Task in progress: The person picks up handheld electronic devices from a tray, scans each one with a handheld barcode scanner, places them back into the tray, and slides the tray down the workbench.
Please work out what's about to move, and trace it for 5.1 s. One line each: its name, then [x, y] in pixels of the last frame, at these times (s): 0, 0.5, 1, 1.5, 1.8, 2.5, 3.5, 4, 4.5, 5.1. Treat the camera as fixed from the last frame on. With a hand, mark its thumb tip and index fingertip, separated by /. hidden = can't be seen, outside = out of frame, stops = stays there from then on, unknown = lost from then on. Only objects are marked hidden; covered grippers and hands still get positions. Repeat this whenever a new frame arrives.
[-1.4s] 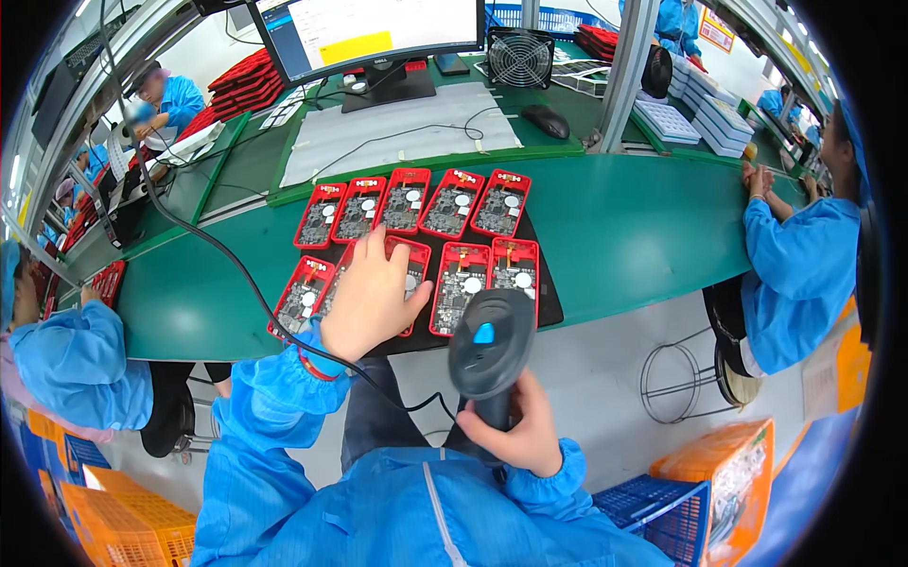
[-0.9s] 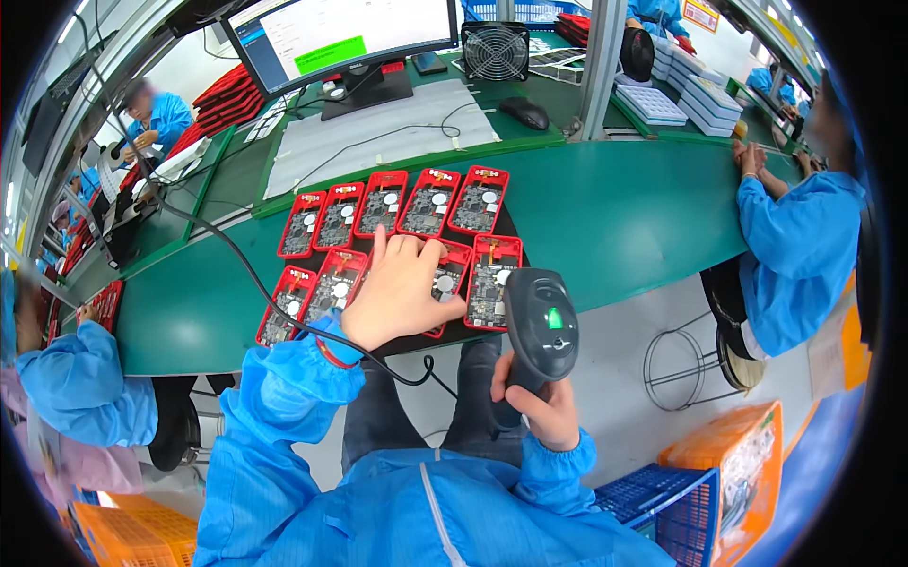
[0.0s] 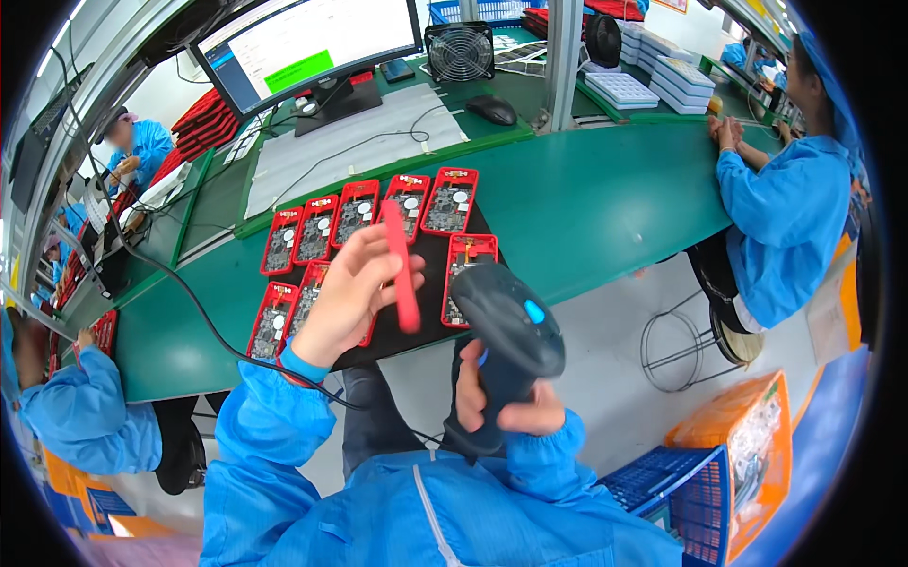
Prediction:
black barcode scanner: [506, 340] [420, 357] [532, 358] [572, 330] [571, 317] [559, 343] [523, 318] [482, 287] [485, 198] [389, 297]
black tray of red devices: [377, 272] [377, 272] [377, 272] [377, 272] [377, 272] [377, 272] [377, 272] [352, 273] [397, 246] [538, 97]
red handheld device with exposed circuit board: [400, 266] [398, 260] [416, 277] [409, 282] [409, 282] [409, 282] [409, 282] [394, 296] [464, 264] [625, 138]
red handheld device with exposed circuit board: [467, 278] [467, 278] [467, 278] [497, 269] [492, 291] [457, 255] [462, 288] [425, 291] [504, 260] [638, 129]
left hand: [389, 253]/[394, 229] [389, 250]/[357, 241] [443, 287]/[424, 246] [512, 293]/[505, 238] [501, 298]/[515, 247] [458, 234]/[444, 222] [341, 320]/[314, 273] [238, 287]/[242, 271] [298, 235]/[298, 223] [353, 175]/[363, 172]
right hand: [501, 410]/[468, 363] [411, 411]/[438, 364] [508, 422]/[500, 376] [576, 353]/[549, 321] [577, 330]/[547, 323] [530, 402]/[526, 342] [494, 355]/[519, 316] [454, 315]/[480, 281] [456, 226]/[478, 210] [390, 348]/[372, 298]

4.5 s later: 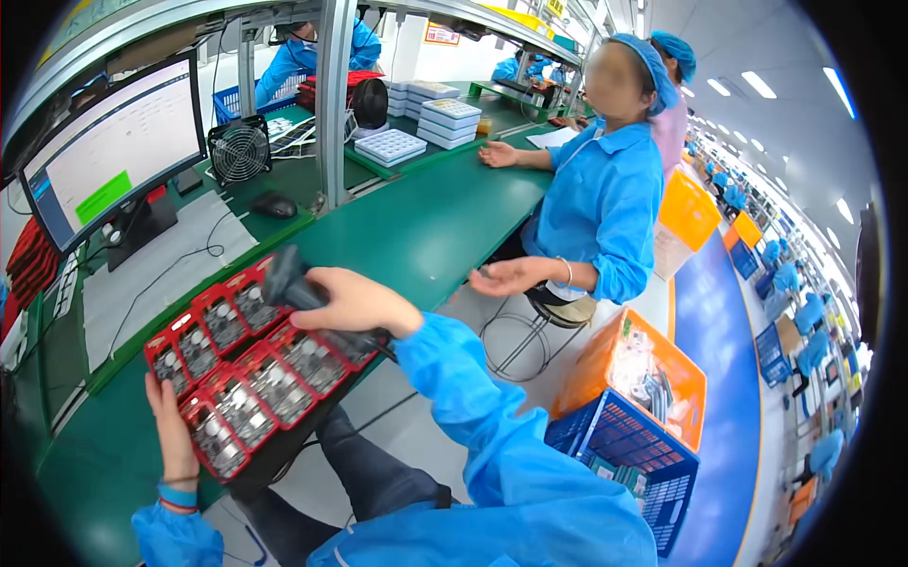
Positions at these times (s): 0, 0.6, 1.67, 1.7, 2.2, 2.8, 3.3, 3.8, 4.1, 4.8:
black barcode scanner: [309, 295] [272, 416] [259, 355] stops
black tray of red devices: [253, 366] [346, 200] stops
red handheld device with exposed circuit board: [315, 359] [415, 205] [415, 205] [415, 205] hidden hidden hidden hidden hidden hidden
red handheld device with exposed circuit board: [348, 343] [425, 194] [425, 194] [425, 194] hidden hidden hidden hidden hidden hidden
left hand: [161, 384]/[154, 370] [185, 308]/[191, 299] [184, 345]/[206, 331] [185, 345]/[206, 331] [196, 346]/[209, 334] unknown
right hand: [295, 330]/[307, 306] [299, 459]/[258, 422] [253, 357]/[240, 355] [252, 355]/[239, 353] [255, 352]/[245, 351] [257, 348]/[246, 349] [257, 355]/[247, 355] unknown

